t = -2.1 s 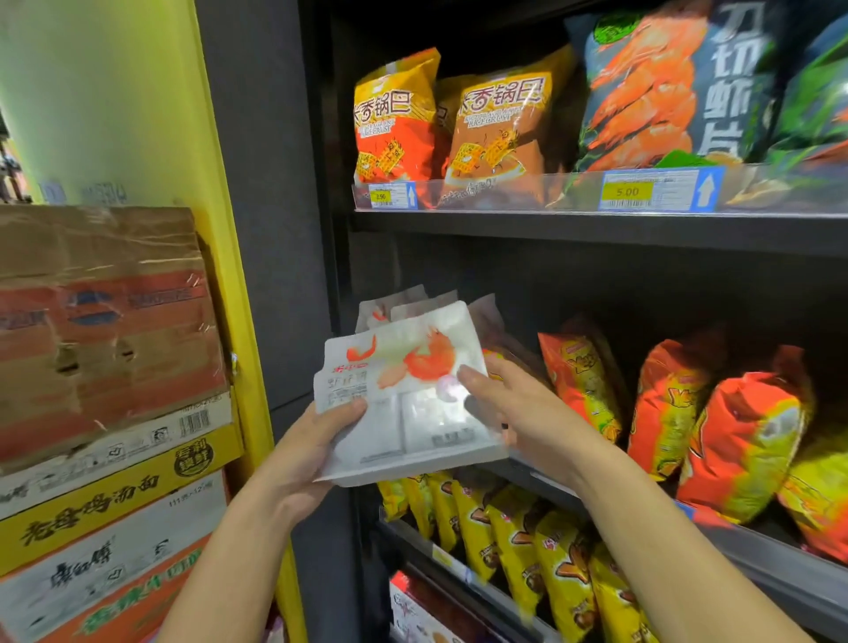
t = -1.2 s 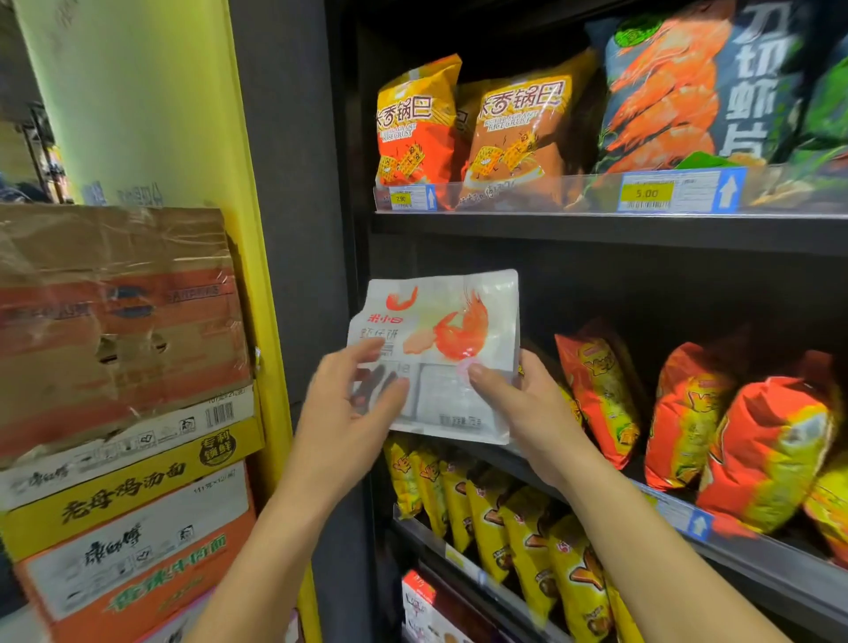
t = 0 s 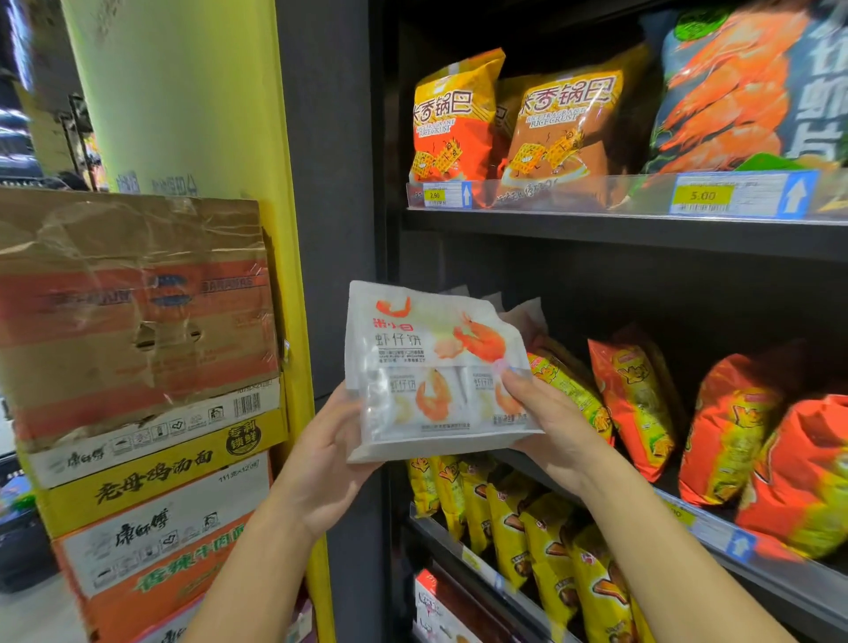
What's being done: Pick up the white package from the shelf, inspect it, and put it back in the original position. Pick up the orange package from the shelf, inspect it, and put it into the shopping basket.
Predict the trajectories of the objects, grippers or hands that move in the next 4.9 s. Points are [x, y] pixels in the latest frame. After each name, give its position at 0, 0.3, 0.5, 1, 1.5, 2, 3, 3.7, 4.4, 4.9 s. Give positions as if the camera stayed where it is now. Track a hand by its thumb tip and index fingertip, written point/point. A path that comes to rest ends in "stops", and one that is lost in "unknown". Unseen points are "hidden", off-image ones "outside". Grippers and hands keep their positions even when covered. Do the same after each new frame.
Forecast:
white shrimp cracker package: [437, 374] [438, 398] [437, 385] [418, 342] [452, 326] [522, 315] [563, 355] [561, 330] stops
orange fries snack bag: [572, 391] [572, 391] [572, 391] [525, 360] [539, 363] [603, 393] [629, 394] [593, 355] [486, 378] [504, 376]
orange fries snack bag: [636, 402] [636, 402] [636, 402] [636, 402] [636, 402] [678, 358] [699, 360] [660, 377] [618, 396] [618, 396]
left hand: [380, 389]/[394, 369] [396, 383]/[412, 388] [395, 394]/[394, 380] [391, 383]/[364, 347] [431, 376]/[391, 334] [513, 365]/[459, 322] [547, 406]/[509, 367] [592, 387]/[540, 335] [488, 401]/[484, 375] [409, 358]/[441, 362]
right hand: [497, 377]/[482, 372] [486, 371]/[477, 379] [488, 368]/[482, 374] [511, 374]/[519, 325] [531, 374]/[525, 339] [593, 372]/[605, 338] [616, 370]/[639, 337] [585, 335]/[601, 298] [501, 364]/[499, 352] [531, 372]/[501, 370]

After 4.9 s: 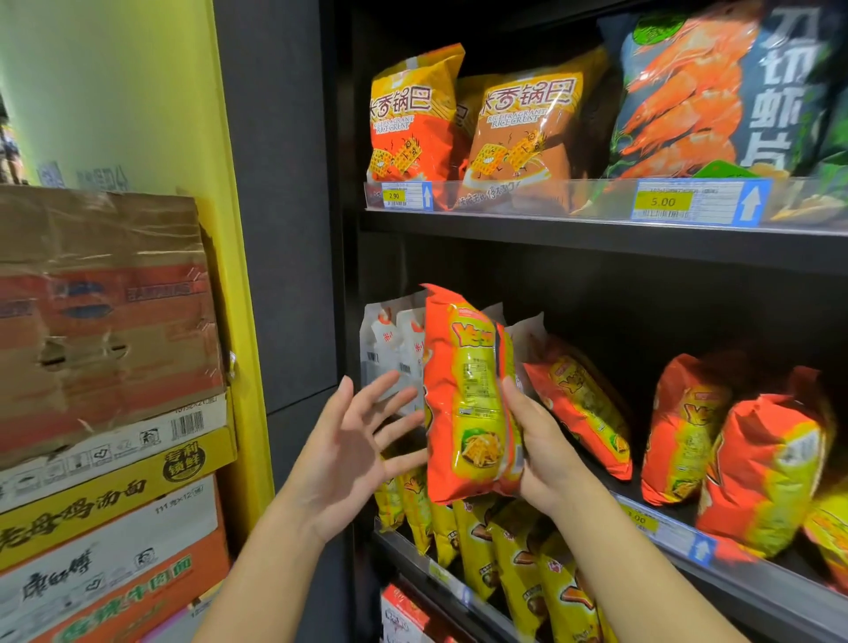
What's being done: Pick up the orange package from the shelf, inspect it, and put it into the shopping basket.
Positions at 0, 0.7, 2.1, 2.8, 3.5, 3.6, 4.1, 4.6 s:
orange fries snack bag: [469, 395] [418, 408] [448, 392] [439, 400] [452, 393] [451, 397] [453, 391] [460, 380]
orange fries snack bag: [685, 427] [685, 427] [685, 427] [685, 427] [685, 427] [685, 427] [685, 427] [663, 371]
left hand: [366, 373]/[403, 375] [400, 392]/[420, 397] [456, 383]/[440, 362] [431, 411]/[422, 386] [439, 425]/[423, 378] [434, 400]/[427, 383] [435, 374]/[437, 379] [467, 390]/[441, 366]
right hand: [497, 383]/[466, 380] [499, 365]/[472, 359] [459, 375]/[475, 345] [467, 402]/[457, 379] [476, 418]/[486, 371] [486, 399]/[480, 372] [489, 378]/[480, 374] [528, 375]/[548, 321]

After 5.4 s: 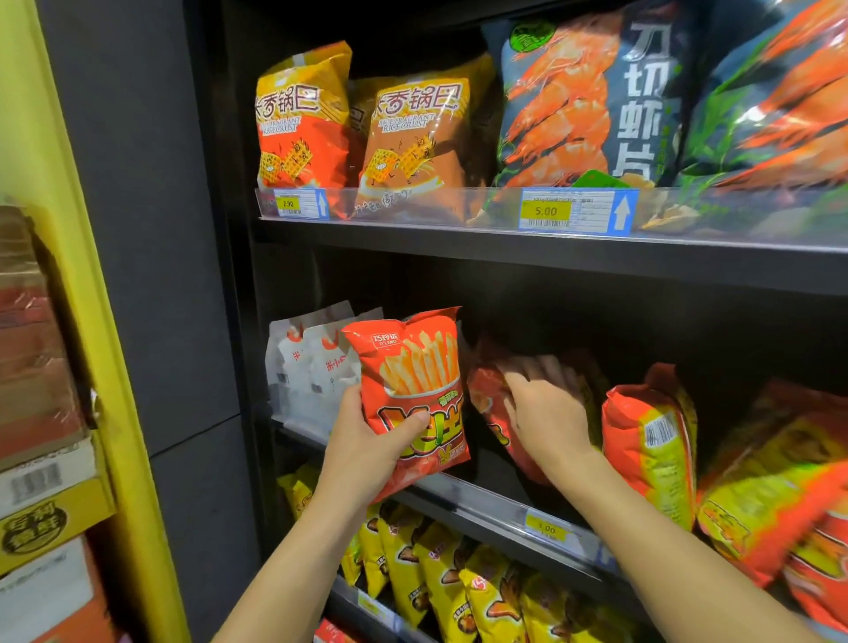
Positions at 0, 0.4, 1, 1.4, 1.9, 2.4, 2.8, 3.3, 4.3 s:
orange fries snack bag: [411, 395] [455, 377] [465, 388] [460, 387] stops
orange fries snack bag: [501, 411] [532, 420] [549, 423] [540, 422] [469, 417] [358, 443] [306, 464] [319, 485] [582, 490]
left hand: [427, 409]/[389, 379] [476, 396]/[425, 366] [485, 412]/[433, 393] [482, 412]/[415, 373] [514, 438]/[429, 358] [379, 454]/[361, 399] [285, 450]/[308, 406] [325, 474]/[329, 420] [515, 454]/[491, 434]
right hand: [508, 384]/[506, 365] [547, 412]/[555, 392] [558, 396]/[567, 373] [550, 394]/[559, 369] [471, 372]/[482, 342] [425, 399]/[428, 373] [396, 428]/[381, 411] [398, 458]/[418, 425] [563, 443]/[541, 429]

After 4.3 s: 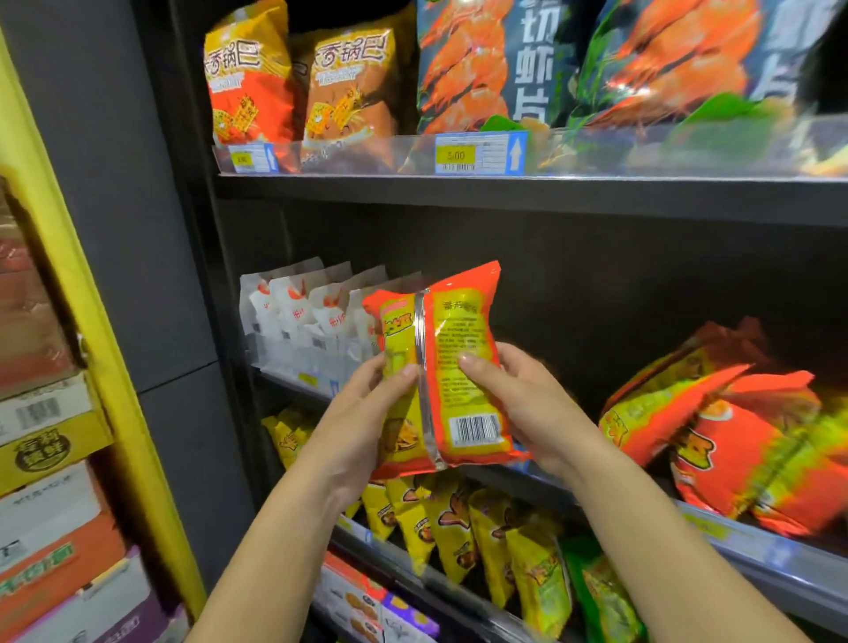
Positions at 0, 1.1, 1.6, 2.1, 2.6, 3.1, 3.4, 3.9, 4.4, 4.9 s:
orange fries snack bag: [440, 375] [362, 347] [361, 357] [345, 360] [322, 348] [355, 342] [401, 329] [443, 319] [446, 345] [463, 348]
orange fries snack bag: [545, 402] [545, 402] [545, 402] [545, 402] [510, 404] [545, 405] [566, 408] [568, 406] [567, 405] [567, 382]
left hand: [421, 366]/[415, 357] [370, 368]/[368, 339] [367, 412]/[358, 342] [352, 402]/[342, 349] [331, 366]/[314, 333] [368, 354]/[345, 326] [419, 342]/[387, 316] [473, 327]/[411, 309] [472, 368]/[406, 341] [469, 365]/[407, 332]
right hand: [459, 355]/[455, 351] [420, 341]/[420, 314] [404, 382]/[412, 335] [389, 397]/[401, 334] [435, 384]/[439, 326] [481, 368]/[484, 336] [513, 350]/[528, 324] [526, 351]/[539, 323] [528, 348]/[542, 323] [545, 323]/[563, 307]

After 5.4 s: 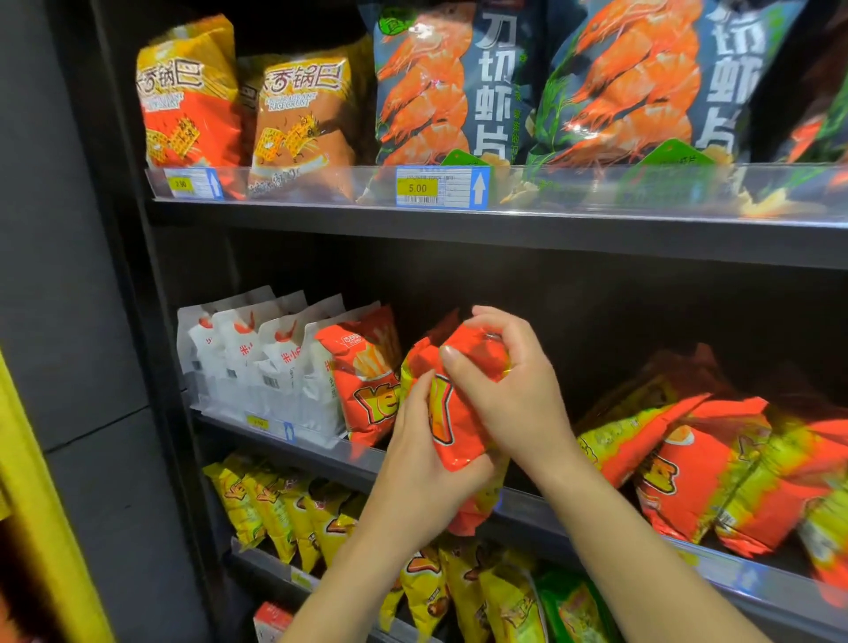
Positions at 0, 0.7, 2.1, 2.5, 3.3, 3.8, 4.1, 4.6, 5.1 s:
orange fries snack bag: [466, 418] [410, 410] [395, 387] [386, 407] [387, 424] [439, 400] [480, 364] [460, 355] [433, 352]
orange fries snack bag: [633, 431] [633, 431] [633, 431] [633, 431] [633, 431] [633, 431] [633, 431] [606, 457] [628, 431]
left hand: [504, 452]/[443, 362] [398, 432]/[414, 406] [329, 373]/[352, 372] [374, 450]/[353, 386] [351, 399]/[349, 396] [429, 409]/[411, 381] [493, 371]/[444, 345] [473, 380]/[416, 350] [450, 368]/[392, 346]
right hand: [445, 352]/[464, 322] [447, 400]/[430, 383] [414, 410]/[441, 355] [408, 457]/[424, 373] [422, 396]/[406, 403] [504, 393]/[489, 370] [558, 398]/[559, 364] [582, 433]/[593, 419] [503, 375]/[521, 349]

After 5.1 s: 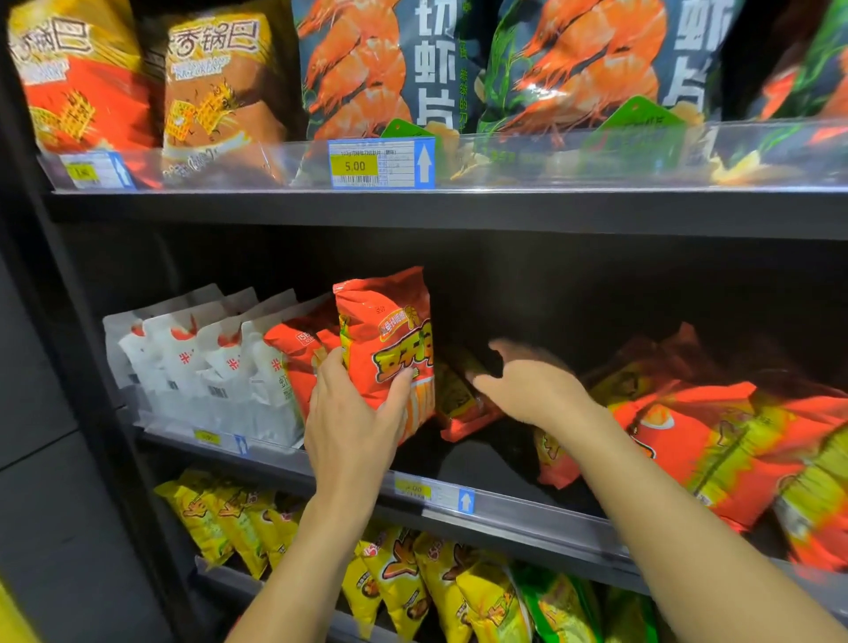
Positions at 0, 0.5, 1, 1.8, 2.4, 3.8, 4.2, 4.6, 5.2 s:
orange fries snack bag: [464, 398] [463, 400] [505, 333] [523, 367] [472, 424] [502, 529] [539, 577] [601, 587] [616, 586]
orange fries snack bag: [388, 351] [375, 349] [422, 366] [440, 392] hidden hidden [567, 589] stops
left hand: [409, 367]/[345, 346] [404, 367]/[344, 347] [450, 385]/[383, 368] [466, 409]/[394, 399] [484, 434]/[430, 389] [585, 624]/[484, 495] [542, 617]/[509, 532] [564, 617]/[516, 529] outside/[547, 561]
right hand: [469, 370]/[488, 339] [447, 412]/[482, 393] [505, 364]/[553, 333] [536, 405]/[590, 337] [494, 504]/[526, 406] [540, 625]/[561, 540] [657, 628]/[606, 529] [676, 628]/[620, 566] outside/[644, 624]

